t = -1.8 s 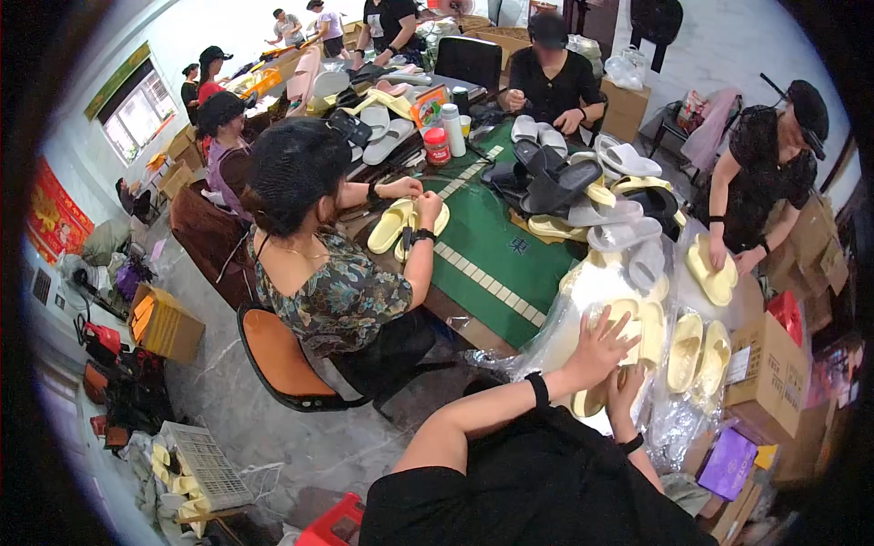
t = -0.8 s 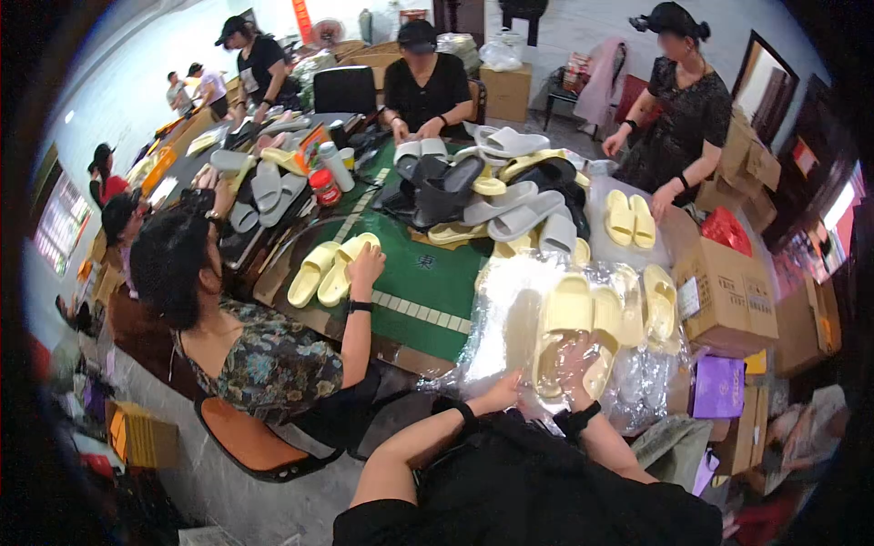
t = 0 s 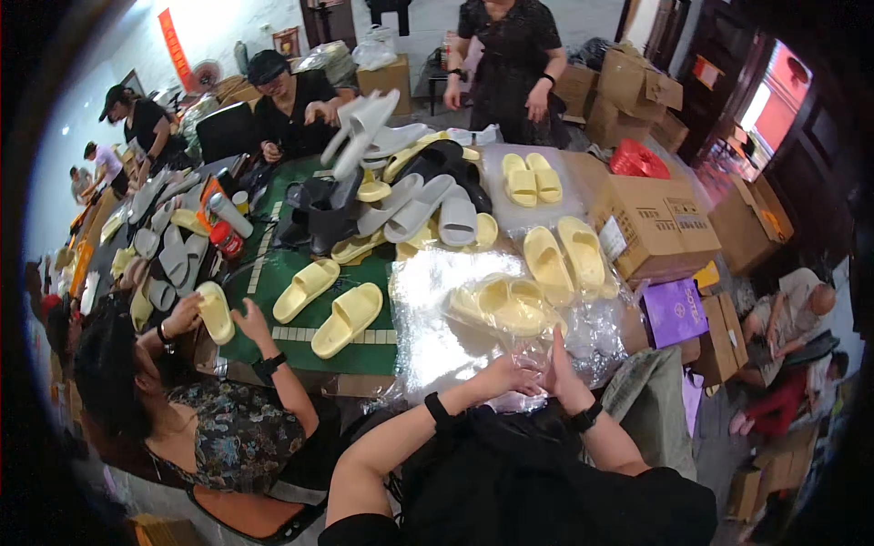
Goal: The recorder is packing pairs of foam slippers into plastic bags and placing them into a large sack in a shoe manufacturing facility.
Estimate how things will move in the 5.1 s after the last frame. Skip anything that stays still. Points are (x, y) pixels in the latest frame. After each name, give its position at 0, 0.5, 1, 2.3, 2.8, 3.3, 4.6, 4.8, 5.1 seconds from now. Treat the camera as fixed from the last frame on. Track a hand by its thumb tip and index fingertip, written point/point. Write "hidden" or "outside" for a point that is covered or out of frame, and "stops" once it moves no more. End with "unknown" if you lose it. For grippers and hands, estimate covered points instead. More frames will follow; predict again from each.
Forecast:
pair of yellow foam slippers: (505, 304) (529, 263) (569, 258) (571, 241) stops
clear plastic bag: (508, 317) (536, 271) (574, 270) (573, 259) stops
pair of yellow foam slippers: (328, 306) (328, 306) (328, 306) (328, 306) (329, 307) (343, 298) (476, 309) (482, 313) (503, 328)
left hand: (528, 376)/(538, 358) (512, 389)/(519, 374) (472, 394)/(475, 383) (357, 289)/(322, 294) (350, 296)/(332, 298) (352, 295)/(353, 290) (455, 400)/(465, 381) (460, 390)/(470, 372) (461, 378)/(462, 350)
right hand: (552, 332)/(523, 341) (561, 299)/(557, 296) (596, 283)/(592, 279) (465, 357)/(470, 342) (491, 382)/(494, 371) (469, 365)/(470, 355) (453, 329)/(457, 313) (463, 320)/(467, 313) (507, 334)/(499, 324)

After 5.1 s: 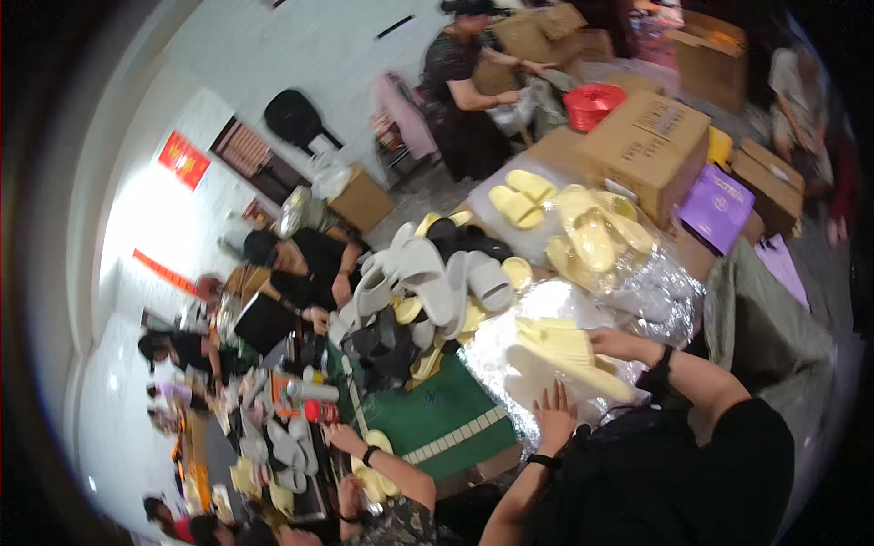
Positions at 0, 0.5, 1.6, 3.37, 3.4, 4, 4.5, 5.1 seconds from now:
pair of yellow foam slippers: (587, 228) (587, 228) (587, 228) (587, 228) (587, 228) (587, 228) (578, 264) (579, 328)
clear plastic bag: (601, 243) (601, 243) (601, 243) (601, 243) (601, 243) (601, 243) (580, 277) (569, 339)
pair of yellow foam slippers: (574, 358) (635, 395) (621, 385) (545, 361) (545, 360) (558, 362) (558, 362) (552, 374)
clear plastic bag: (544, 358) (547, 358) (537, 357) (554, 361) (555, 360) (573, 363) (573, 363) (552, 375)
bagged pair of yellow slippers: (595, 242) (595, 242) (595, 242) (595, 242) (595, 242) (605, 241) (597, 253) (584, 264)
bagged pair of grey slippers: (655, 293) (655, 293) (655, 293) (655, 293) (655, 293) (655, 293) (655, 293) (647, 272)
left hand: (575, 407)/(562, 385) (581, 415)/(573, 401) (559, 380)/(560, 371) (577, 385)/(575, 370) (576, 386)/(574, 371) (605, 401)/(610, 388) (581, 362)/(589, 348) (566, 386)/(567, 384)
right hand: (586, 353)/(575, 348) (649, 375)/(640, 381) (633, 372)/(625, 376) (585, 393)/(582, 386) (592, 391)/(591, 384) (640, 252)/(658, 237) (579, 292)/(583, 300) (680, 292)/(699, 283)

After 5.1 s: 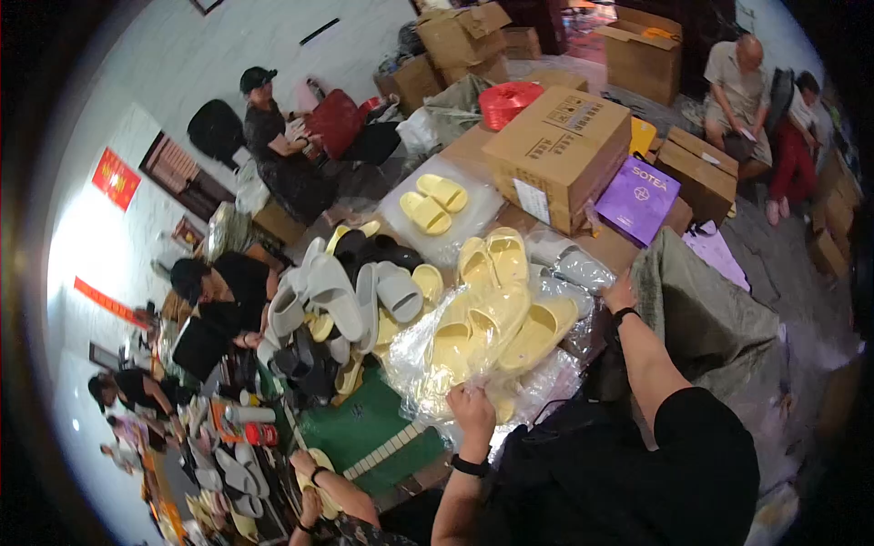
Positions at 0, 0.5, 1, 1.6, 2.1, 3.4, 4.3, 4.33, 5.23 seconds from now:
pair of yellow foam slippers: (492, 332) (480, 341) (445, 370) (447, 378) (436, 353) (625, 294) (678, 359) (680, 356) (675, 367)
clear plastic bag: (481, 344) (472, 357) (448, 380) (452, 386) (437, 357) (641, 302) (687, 362) (689, 358) (683, 368)
pair of yellow foam slippers: (464, 382) (456, 386) (448, 405) (449, 414) (448, 402) (608, 341) (662, 389) stops
clear plastic bag: (462, 385) (452, 395) (442, 417) (448, 425) (442, 406) (640, 364) (687, 387) (688, 381) (675, 383)
bagged pair of grey slippers: (567, 266) (550, 255) (439, 337) (456, 320) (413, 314) (720, 215) (702, 293) (702, 291) (685, 307)
left hand: (482, 392)/(484, 390) (483, 398)/(483, 391) (500, 390)/(496, 378) (482, 386)/(477, 376) (408, 373)/(413, 367) (586, 425)/(598, 415) (639, 412)/(653, 398) (635, 418)/(648, 403) (647, 416)/(666, 411)
right hand: (603, 284)/(624, 273) (579, 255)/(576, 238) (486, 366)/(477, 363) (506, 361)/(500, 359) (460, 311)/(450, 306) (735, 330)/(749, 300) (735, 365)/(746, 349) (733, 361)/(744, 346) (735, 367)/(733, 362)

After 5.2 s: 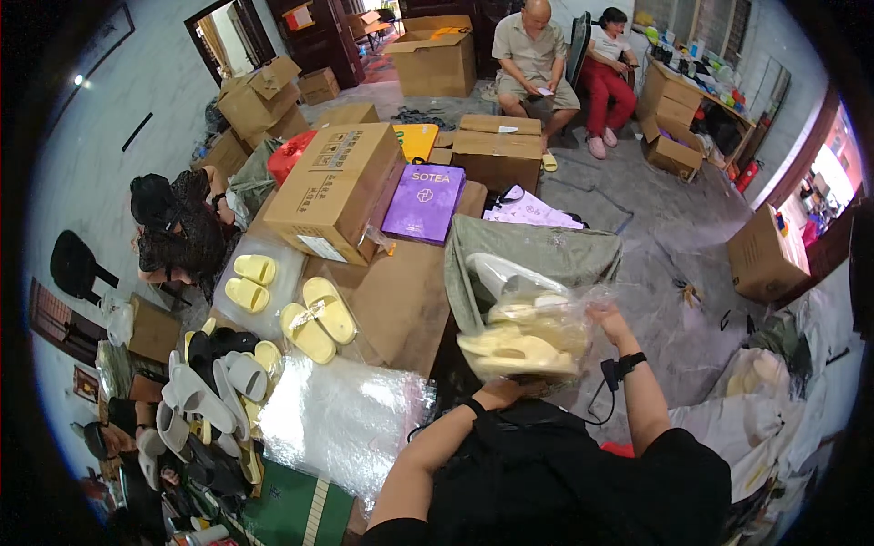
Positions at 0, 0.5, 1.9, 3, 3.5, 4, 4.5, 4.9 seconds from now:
pair of grey foam slippers: hidden hidden (177, 413) (177, 413) (177, 413) (178, 414) (169, 424) (237, 416)
left hand: (523, 387)/(540, 374) (508, 391)/(514, 383) (493, 397)/(493, 387) (391, 386)/(385, 382) (232, 436)/(222, 446) (202, 428)/(179, 408) (181, 438)/(165, 432) (239, 435)/(220, 440)
right hand: (590, 305)/(587, 302) (561, 284)/(566, 269) (331, 307)/(327, 307) (438, 342)/(431, 331) (388, 450)/(371, 441) (394, 451)/(382, 442) (390, 454)/(377, 444) (389, 451)/(375, 445)

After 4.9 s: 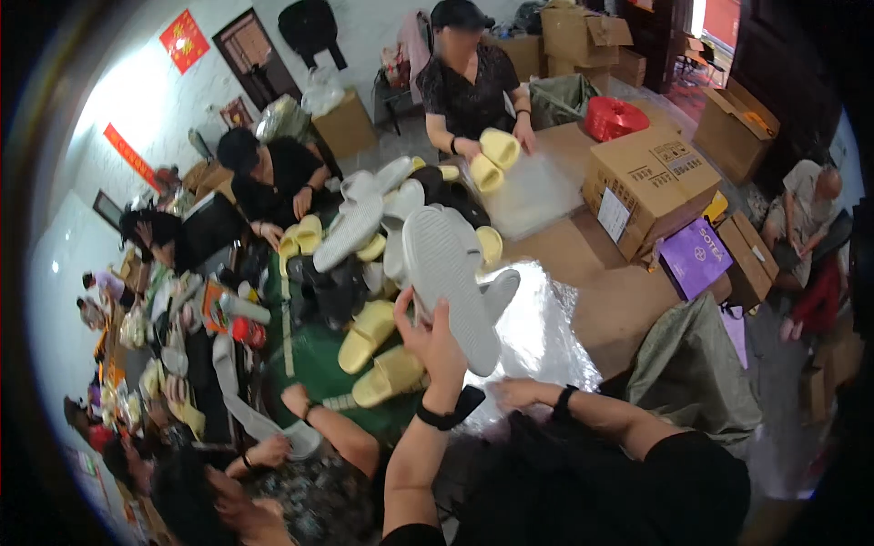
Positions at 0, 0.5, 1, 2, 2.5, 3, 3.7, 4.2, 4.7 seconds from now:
pair of grey foam slippers: (457, 287) (504, 329) (493, 335) (494, 351) (474, 358) (471, 342) (511, 339) (510, 328) (542, 409)
clear plastic bag: (533, 334) (533, 334) (533, 334) (533, 334) (533, 334) (533, 334) (533, 334) (533, 334) (515, 329)
left hand: (441, 303)/(411, 290) (507, 355)/(458, 359) (504, 374)/(462, 361) (432, 394)/(422, 387) (468, 404)/(461, 400) (486, 384)/(479, 376) (509, 413)/(514, 397) (506, 404)/(506, 384) (494, 381)/(492, 371)
right hand: (498, 404)/(487, 389) (522, 406)/(508, 394) (520, 356)/(526, 360) (507, 368)/(514, 359) (497, 361)/(499, 350) (479, 347)/(484, 330) (519, 349)/(526, 338) (510, 346)/(512, 336) (547, 401)/(537, 404)

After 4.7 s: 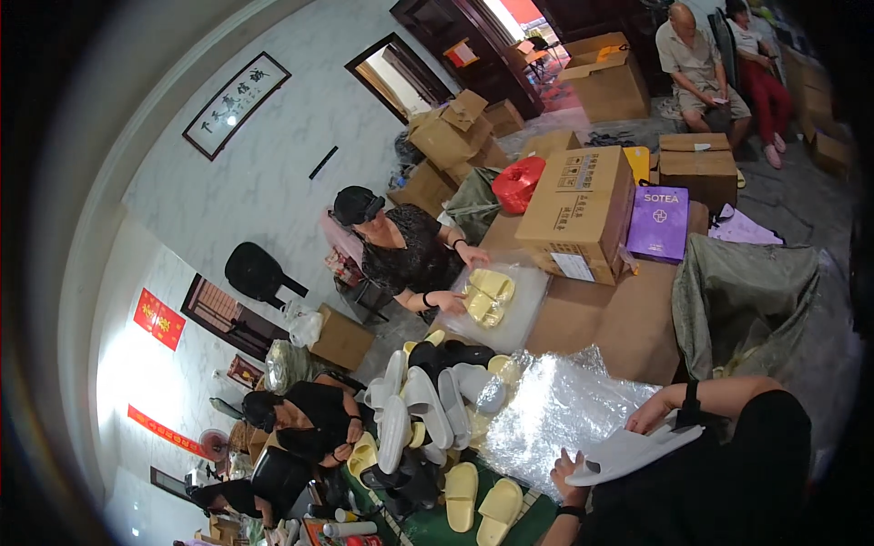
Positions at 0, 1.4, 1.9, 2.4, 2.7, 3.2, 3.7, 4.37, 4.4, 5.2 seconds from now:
pair of grey foam slippers: (631, 452) (607, 402) (570, 394) (583, 398) (583, 395) (577, 392) (592, 379) (584, 323) stops
clear plastic bag: (563, 416) (545, 421) (562, 407) (578, 401) (587, 395) (581, 391) (592, 375) (589, 326) stops
left hand: (586, 458)/(579, 452) (588, 440)/(580, 424) (607, 444)/(603, 427) (592, 455)/(579, 444) (616, 439)/(618, 433) (577, 423)/(588, 428) (529, 415)/(540, 421) (614, 411)/(598, 395) (616, 420)/(600, 405) (553, 471)/(534, 466)
right hand: (631, 443)/(626, 451) (613, 450)/(602, 441) (576, 425)/(578, 415) (589, 423)/(587, 409) (581, 412)/(573, 401) (617, 369)/(619, 348) (613, 324)/(621, 339) (632, 298)/(627, 298) (635, 305)/(632, 301) (595, 459)/(594, 439)

